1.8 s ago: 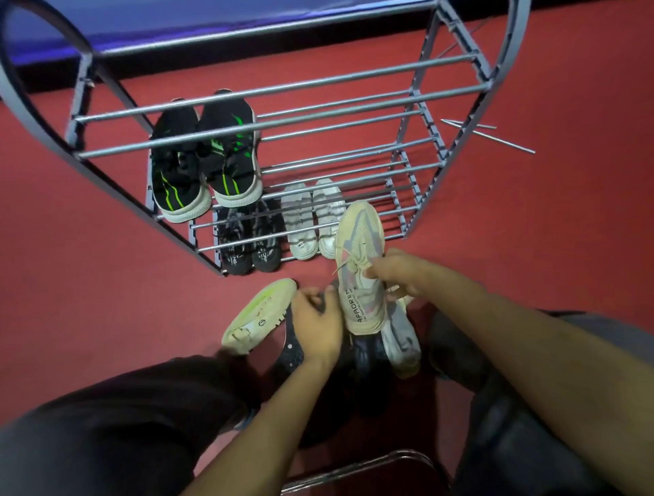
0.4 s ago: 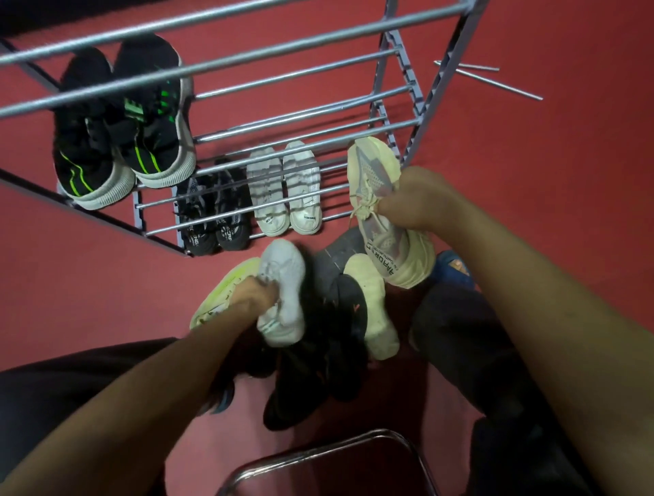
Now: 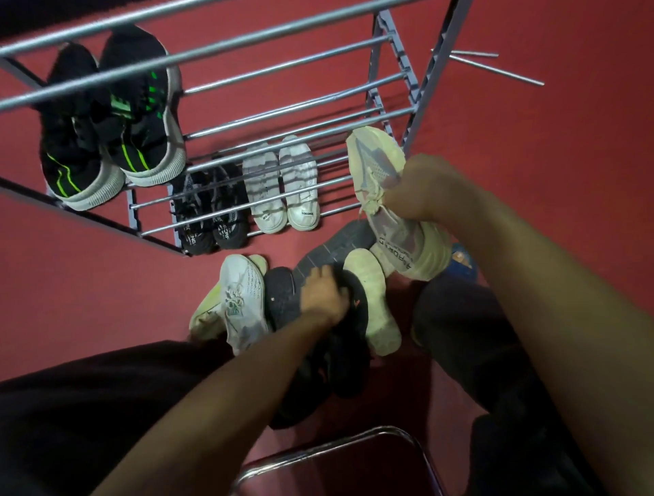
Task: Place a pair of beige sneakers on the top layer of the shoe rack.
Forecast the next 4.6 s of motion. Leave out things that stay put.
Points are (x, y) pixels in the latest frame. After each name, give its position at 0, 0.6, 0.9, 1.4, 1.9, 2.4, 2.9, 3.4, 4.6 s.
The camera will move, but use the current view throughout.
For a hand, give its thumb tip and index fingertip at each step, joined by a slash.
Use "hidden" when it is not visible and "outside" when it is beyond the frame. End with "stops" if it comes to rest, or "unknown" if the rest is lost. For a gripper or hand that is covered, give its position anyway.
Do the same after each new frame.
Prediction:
beige sneaker with black lettering: (393, 205) (424, 199) (416, 200) (386, 214) (382, 222) (365, 219) (273, 276) (223, 324) (240, 172)
beige sneaker with black lettering: (375, 302) (384, 299) (380, 277) (276, 284) (276, 273) (282, 283) (238, 429) (276, 425) (306, 119)
left hand: (343, 289)/(328, 274) (377, 289)/(353, 240) (374, 294)/(376, 267) (284, 391)/(291, 366) (269, 278)/(274, 248) (272, 301)/(272, 260) (269, 280)/(289, 269) (237, 333)/(257, 317) (205, 141)/(226, 165)
right hand: (388, 186)/(402, 185) (414, 163)/(433, 172) (408, 176)/(425, 178) (380, 200)/(393, 200) (377, 205)/(384, 216) (363, 207)/(365, 213) (237, 252)/(253, 237) (260, 246)/(247, 268) (328, 90)/(339, 85)

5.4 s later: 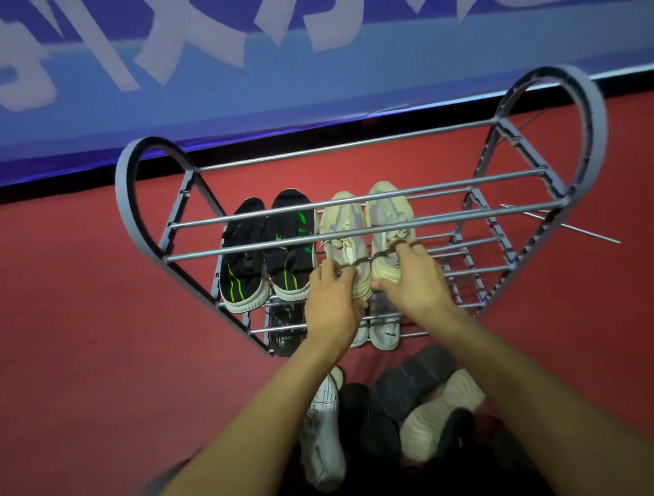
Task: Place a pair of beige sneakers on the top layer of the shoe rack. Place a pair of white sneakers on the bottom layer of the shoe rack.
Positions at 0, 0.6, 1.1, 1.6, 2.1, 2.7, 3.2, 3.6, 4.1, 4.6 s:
white sneaker with green heel stripe: (322, 432) (322, 432) (322, 432) (322, 432) (322, 432) (323, 424) (322, 421) (368, 421) (444, 447) (466, 426)
left hand: (360, 304)/(352, 274) (350, 304)/(343, 283) (352, 303)/(343, 276) (381, 403)/(374, 394) (371, 483)/(351, 462) (331, 460)/(337, 460) (321, 466)/(316, 464) (353, 434)/(358, 440) (406, 455)/(406, 484) (342, 457)/(333, 453)
right hand: (370, 283)/(392, 254) (383, 285)/(403, 256) (387, 300)/(393, 255) (406, 336)/(403, 319) outside/(461, 485) (415, 426)/(421, 400) (439, 461)/(447, 438) (419, 429)/(437, 448) (431, 459)/(436, 456) (466, 446)/(467, 445)

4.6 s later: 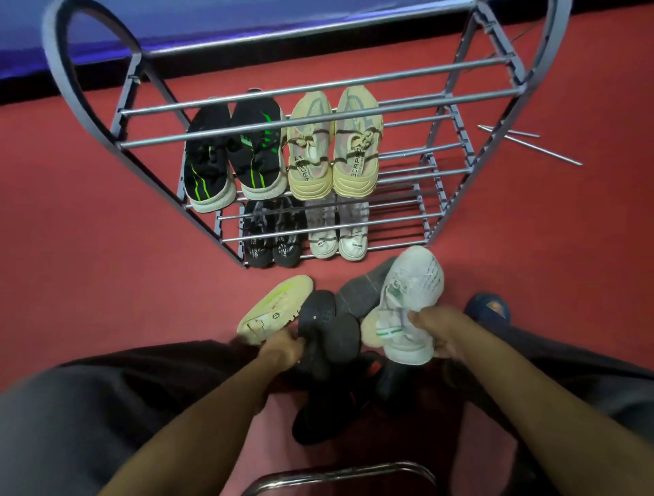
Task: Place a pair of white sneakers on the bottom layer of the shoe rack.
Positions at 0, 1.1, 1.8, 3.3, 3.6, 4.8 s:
white sneaker with green heel stripe: (410, 305) (437, 288) (414, 285) (356, 275) (317, 250) (273, 219)
white sneaker with green heel stripe: (316, 322) (317, 321) (316, 323) (292, 301) (277, 246) (239, 227)
left hand: (306, 337)/(300, 337) (326, 370)/(317, 368) (314, 353)/(298, 361) (292, 325)/(285, 339) (276, 251)/(268, 269) (255, 247)/(234, 225)
right hand: (408, 319)/(410, 320) (446, 283)/(458, 293) (424, 279)/(431, 286) (372, 277)/(379, 280) (328, 251)/(332, 252) (275, 247)/(285, 224)

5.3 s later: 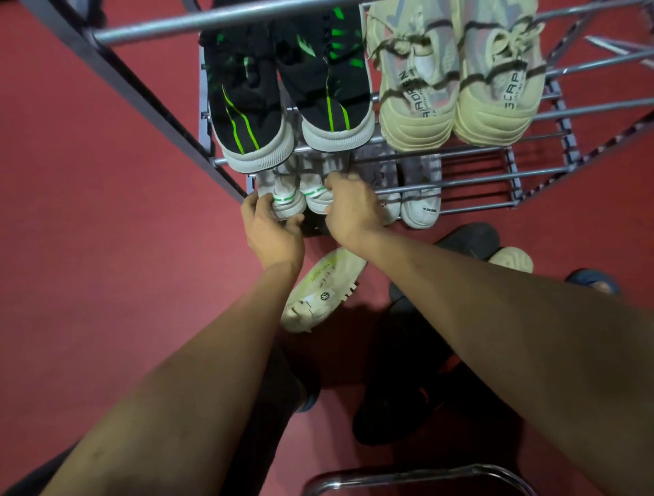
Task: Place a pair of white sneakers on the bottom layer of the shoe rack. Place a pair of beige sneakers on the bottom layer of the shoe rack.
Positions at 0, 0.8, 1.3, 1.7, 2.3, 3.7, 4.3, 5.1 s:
beige sneaker with black lettering: (414, 70) (414, 70) (414, 70) (414, 62) (418, 56) (421, 50) stops
beige sneaker with black lettering: (499, 63) (499, 63) (499, 63) (502, 51) (497, 45) (510, 34) stops
beige knit sneaker with lime stripe: (323, 289) (323, 289) (323, 289) (323, 289) (323, 289) (491, 282) outside outside
beige knit sneaker with lime stripe: (506, 266) (506, 266) (506, 266) (506, 266) (506, 266) (506, 266) (527, 270) (522, 288)
left hand: (296, 215)/(274, 201) (406, 309)/(392, 304) (441, 318)/(417, 303) (434, 148)/(386, 112) (437, 138)/(408, 124) (461, 298)/(458, 302) (521, 286)/(510, 254) (540, 301)/(499, 260)
right hand: (341, 207)/(331, 185) (508, 346)/(510, 328) (511, 275)/(520, 251) (474, 148)/(544, 55) (488, 125)/(517, 71) (523, 294)/(508, 313) outside outside

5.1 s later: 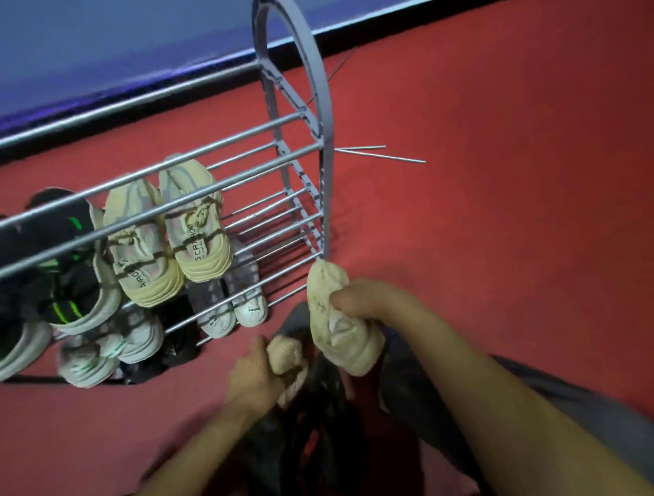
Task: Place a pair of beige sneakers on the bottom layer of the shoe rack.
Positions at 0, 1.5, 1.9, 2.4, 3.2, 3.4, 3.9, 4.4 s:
beige knit sneaker with lime stripe: (341, 317) (165, 429) (255, 332) (283, 459) (174, 454) (231, 427) (192, 315) (184, 315)
beige knit sneaker with lime stripe: (287, 366) (116, 418) (184, 400) (193, 444) (286, 460) (312, 407) (236, 301) (253, 281)
left hand: (304, 371)/(272, 349) (118, 441)/(118, 418) (175, 415)/(173, 399) (172, 466)/(183, 432) (252, 463)/(250, 433) (239, 420)/(232, 420) (168, 307)/(180, 311) (207, 336)/(189, 318)
right hand: (335, 300)/(336, 307) (248, 383)/(222, 377) (298, 316)/(304, 296) (308, 402)/(304, 372) (276, 459)/(267, 451) (315, 403)/(313, 404) (234, 269)/(248, 258) (259, 300)/(260, 279)

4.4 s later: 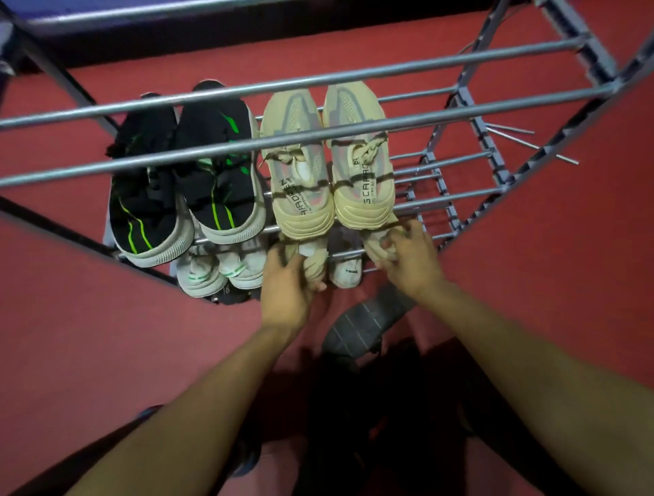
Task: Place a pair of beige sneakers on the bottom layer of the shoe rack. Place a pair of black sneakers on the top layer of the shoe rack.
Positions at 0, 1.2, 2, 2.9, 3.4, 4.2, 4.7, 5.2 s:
beige knit sneaker with lime stripe: (382, 243) (351, 245) stops
black sneaker with orange marks: hidden (407, 406) (528, 472) (531, 323) (545, 310) hidden (142, 21) outside
black sneaker with orange marks: (368, 321) (368, 321) (368, 321) (368, 321) (413, 311) outside (55, 98) (51, 87)
black sneaker with red heel tab: (335, 389) (339, 388) (335, 417) (278, 399) hidden hidden hidden hidden
left hand: (321, 286)/(308, 261) (351, 422)/(334, 412) (298, 477)/(311, 460) (361, 385)/(345, 358) (413, 329)/(406, 292) outside (179, 192)/(95, 96) (125, 206)/(70, 117)
right hand: (380, 266)/(386, 243) (411, 430)/(419, 425) (486, 417)/(508, 429) (516, 303)/(515, 305) (538, 284)/(565, 298) outside (240, 215)/(323, 91) (147, 192)/(190, 92)

